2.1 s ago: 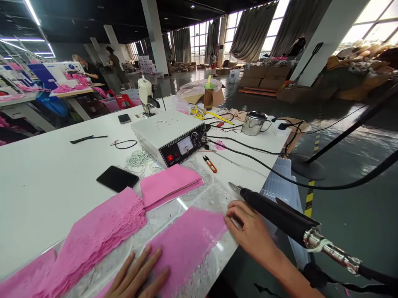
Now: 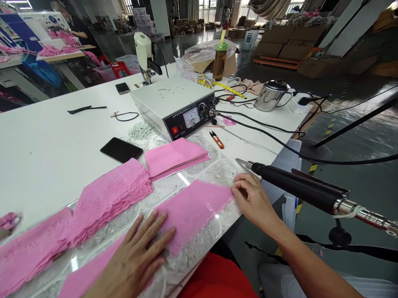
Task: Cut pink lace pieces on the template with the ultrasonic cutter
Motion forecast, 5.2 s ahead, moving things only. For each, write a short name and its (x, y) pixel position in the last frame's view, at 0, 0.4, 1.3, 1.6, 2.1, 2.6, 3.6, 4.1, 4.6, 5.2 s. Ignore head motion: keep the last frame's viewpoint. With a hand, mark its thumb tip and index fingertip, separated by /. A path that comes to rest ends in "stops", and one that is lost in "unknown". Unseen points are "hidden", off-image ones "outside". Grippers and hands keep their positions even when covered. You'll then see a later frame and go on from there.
black handheld ultrasonic cutter: (300, 187) (300, 187) (307, 176) (309, 172) (342, 172) (330, 171) (323, 179) hidden hidden hidden
left hand: (163, 253)/(175, 229) (163, 254)/(175, 229) (206, 220)/(217, 203) (206, 221)/(218, 202) (209, 223)/(219, 203) (208, 224)/(218, 205) (204, 223)/(213, 204) (169, 249)/(178, 236) (173, 253)/(181, 245) (171, 257)/(180, 253)

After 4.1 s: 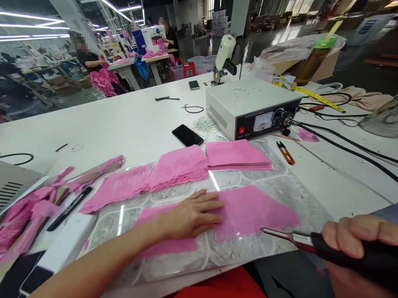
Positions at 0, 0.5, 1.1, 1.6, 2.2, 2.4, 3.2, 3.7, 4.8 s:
black handheld ultrasonic cutter: hidden hidden (308, 258) (315, 261) (308, 257) (304, 257) (286, 260) (249, 267) (242, 256)
left hand: (216, 227)/(223, 222) (217, 233)/(222, 231) (215, 234)/(221, 237) (212, 240)/(219, 244) (211, 238)/(217, 239) (211, 237)/(218, 237) (194, 233)/(203, 233) (175, 261)/(188, 235) (179, 266)/(191, 231)

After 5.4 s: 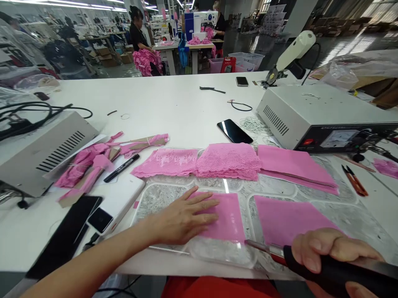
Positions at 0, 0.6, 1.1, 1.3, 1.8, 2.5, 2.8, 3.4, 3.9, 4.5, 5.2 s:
black handheld ultrasonic cutter: hidden hidden (220, 243) (204, 240) (185, 239) (190, 224) (190, 223) (250, 184) (237, 183) (235, 187) (220, 193)
left hand: (206, 229)/(218, 220) (193, 218)/(204, 212) (154, 224)/(171, 219) (153, 229)/(171, 224) (151, 229)/(169, 227) (146, 231)/(167, 227) (149, 231)/(168, 227) (166, 229)/(180, 221) (170, 228)/(182, 221) (162, 235)/(175, 227) (157, 242)/(172, 231)

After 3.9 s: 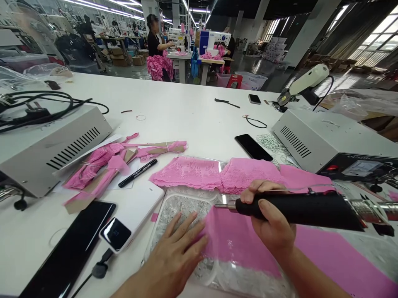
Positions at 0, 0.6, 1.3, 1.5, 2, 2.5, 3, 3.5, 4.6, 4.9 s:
black handheld ultrasonic cutter: (298, 209) (300, 214) (286, 219) (281, 223) (266, 231) (258, 232) (324, 218) (361, 222) (382, 225) (372, 222)
left hand: (195, 249)/(209, 241) (187, 257)/(201, 248) (182, 265)/(198, 252) (180, 268)/(197, 254) (179, 273)/(196, 259) (181, 274)/(194, 261) (176, 261)/(193, 254) (204, 240)/(218, 228) stops
right hand: (259, 197)/(262, 193) (261, 202)/(262, 198) (250, 208)/(252, 206) (247, 214)/(248, 210) (239, 220)/(240, 216) (234, 225)/(237, 220) (282, 209)/(278, 199) (309, 206)/(310, 201) (325, 209)/(326, 205) (317, 206)/(317, 204)

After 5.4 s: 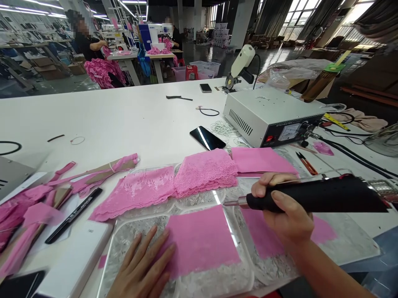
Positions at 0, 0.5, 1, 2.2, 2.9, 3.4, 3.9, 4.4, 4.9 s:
black handheld ultrasonic cutter: (314, 197) (304, 194) (325, 213) (343, 242) (368, 197) (374, 199) (376, 198) (355, 197) (360, 196)
left hand: (163, 268)/(176, 245) (161, 271)/(174, 247) (161, 269)/(175, 246) (160, 269)/(175, 247) (241, 252)/(252, 240) (238, 202)/(241, 201) (236, 202)/(240, 204) (247, 227)/(253, 214) (247, 223)/(247, 209)
right hand: (273, 190)/(274, 187) (270, 192)/(272, 189) (282, 208)/(282, 203) (297, 235)/(291, 231) (313, 191)/(313, 184) (322, 193)/(319, 185) (321, 194)/(318, 184) (309, 193)/(307, 184) (313, 191)/(312, 181)

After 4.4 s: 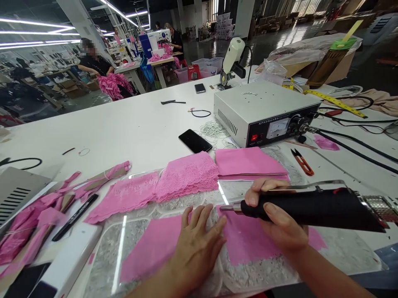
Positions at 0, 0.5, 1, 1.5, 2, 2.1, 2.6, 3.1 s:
black handheld ultrasonic cutter: (309, 208) (312, 207) outside (325, 207) (307, 205) (306, 204) (303, 205) (302, 204)
left hand: (220, 233)/(227, 220) (220, 229)/(223, 214) (223, 230)/(225, 213) (227, 234)/(224, 214) stops
right hand: (267, 202)/(266, 192) (270, 200)/(270, 189) (341, 191)/(346, 180) (278, 197)/(279, 191) (268, 198)/(268, 191) (268, 198)/(267, 191) (265, 198)/(264, 190) (263, 198)/(263, 191)

